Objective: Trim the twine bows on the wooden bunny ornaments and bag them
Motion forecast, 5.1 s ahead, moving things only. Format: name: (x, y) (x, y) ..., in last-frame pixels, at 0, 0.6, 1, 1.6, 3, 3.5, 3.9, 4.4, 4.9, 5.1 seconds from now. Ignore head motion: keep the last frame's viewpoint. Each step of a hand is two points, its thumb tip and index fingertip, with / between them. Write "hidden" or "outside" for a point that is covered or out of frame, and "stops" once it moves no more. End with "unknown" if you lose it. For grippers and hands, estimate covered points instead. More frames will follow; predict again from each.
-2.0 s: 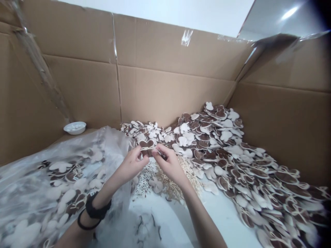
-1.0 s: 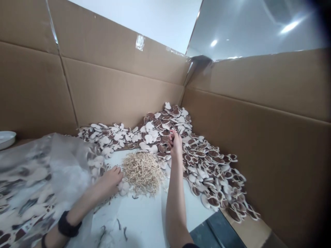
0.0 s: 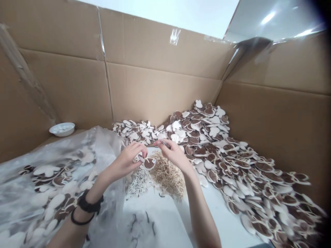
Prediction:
small dark thread snips: (167, 145) (156, 149) (154, 156) (152, 156) (158, 155) (172, 149) (180, 146) (189, 142) (185, 144) (184, 144)
brown and white bunny ornament: (147, 162) (140, 147) (143, 147) (141, 153) (141, 159) (147, 215) (142, 175) (139, 147) (135, 152) (132, 150)
left hand: (139, 159)/(144, 161) (134, 145)/(138, 148) (139, 147)/(137, 156) (137, 145)/(140, 155) (143, 153)/(137, 169) (134, 221)/(138, 233) unknown
right hand: (158, 142)/(156, 147) (146, 148)/(151, 158) (145, 152)/(149, 148) (146, 151)/(148, 157) (145, 149)/(152, 169) unknown

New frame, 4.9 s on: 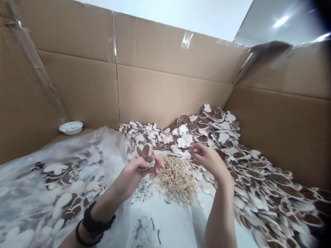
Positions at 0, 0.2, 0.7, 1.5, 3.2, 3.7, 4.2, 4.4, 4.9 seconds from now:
small dark thread snips: (194, 150) (193, 149) (181, 152) (148, 160) (154, 168) (152, 167) (152, 167) (168, 166) (184, 162)
brown and white bunny ornament: (146, 156) (143, 154) (146, 159) (141, 154) (144, 160) (145, 160) (145, 160) (143, 160) (161, 172)
left hand: (151, 164)/(154, 163) (148, 156)/(155, 154) (149, 145)/(162, 155) (138, 142)/(155, 144) (145, 155)/(151, 145) unknown
right hand: (191, 151)/(192, 152) (189, 150)/(191, 151) (187, 145)/(185, 143) (154, 162)/(151, 165) (159, 159)/(155, 161) (156, 160)/(158, 157) (157, 159)/(159, 158) (166, 158)/(161, 152) (168, 159)/(165, 168)

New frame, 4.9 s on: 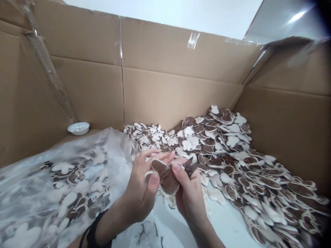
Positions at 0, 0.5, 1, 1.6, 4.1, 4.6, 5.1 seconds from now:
small dark thread snips: (189, 167) (191, 180) (188, 181) (182, 175) outside (242, 165) (202, 169)
brown and white bunny ornament: (165, 176) (167, 168) (172, 167) (166, 170) hidden hidden hidden
brown and white bunny ornament: hidden hidden hidden hidden hidden (145, 146) (164, 164)
left hand: (159, 171)/(172, 154) (157, 173)/(167, 166) (163, 172)/(168, 164) (152, 167)/(158, 173) unknown
right hand: (173, 163)/(169, 173) (183, 172)/(171, 166) (183, 171)/(169, 165) (167, 164)/(175, 175) outside/(325, 162) (226, 152)/(213, 148) (171, 159)/(165, 158)

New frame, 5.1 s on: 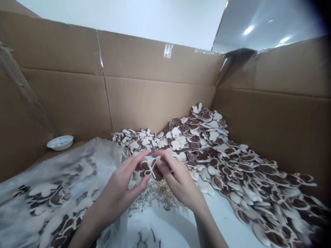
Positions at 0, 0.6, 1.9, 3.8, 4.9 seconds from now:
small dark thread snips: (185, 166) (157, 176) (157, 176) hidden hidden
brown and white bunny ornament: (151, 167) (144, 176) (149, 170) (115, 159) (132, 164)
left hand: (147, 175)/(150, 153) (145, 160)/(146, 166) (162, 191)/(146, 147) (110, 155)/(116, 154) (130, 153)/(149, 151)
right hand: (157, 161)/(152, 161) (147, 175)/(152, 181) (144, 170)/(138, 176) unknown

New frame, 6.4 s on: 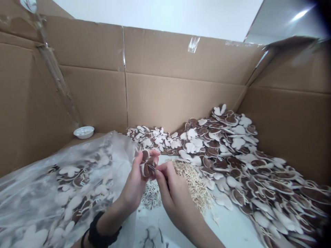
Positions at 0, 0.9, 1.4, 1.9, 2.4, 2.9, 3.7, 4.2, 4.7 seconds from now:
small dark thread snips: (153, 169) (158, 173) (171, 178) (185, 174) (191, 181) (177, 177) (184, 162) (184, 169) (181, 175)
brown and white bunny ornament: (146, 164) (151, 168) (155, 170) (165, 167) (163, 175) (167, 171) (170, 162) (169, 167) (168, 178)
left hand: (142, 150)/(158, 156) (149, 158)/(163, 151) (143, 158)/(159, 145) (158, 173)/(168, 161) (160, 183)/(154, 169) (157, 169)/(160, 173) (161, 185)/(164, 202) (165, 182)/(157, 178) (158, 175)/(153, 192)
right hand: (158, 173)/(156, 179) (162, 164)/(163, 162) (157, 174)/(160, 165) (168, 168)/(166, 169) (186, 175)/(169, 173) (168, 177)/(164, 173) (168, 156)/(168, 168) (167, 164)/(164, 172) (163, 176)/(166, 188)

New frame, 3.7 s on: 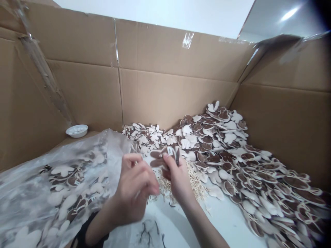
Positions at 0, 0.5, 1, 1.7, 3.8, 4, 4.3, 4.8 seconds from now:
small dark thread snips: (177, 157) (178, 164) (174, 170) (175, 151) hidden hidden hidden hidden
brown and white bunny ornament: (164, 158) (163, 163) (162, 173) (163, 153) hidden hidden hidden hidden
left hand: (155, 179)/(158, 195) (159, 177)/(151, 173) (153, 171)/(147, 187) (168, 214)/(156, 231) unknown
right hand: (162, 152)/(162, 164) (161, 159)/(159, 168) (157, 171)/(160, 182) (163, 147)/(163, 155) (251, 145)/(248, 128) (173, 172)/(147, 157) (145, 192)/(109, 192) (138, 198)/(105, 197)

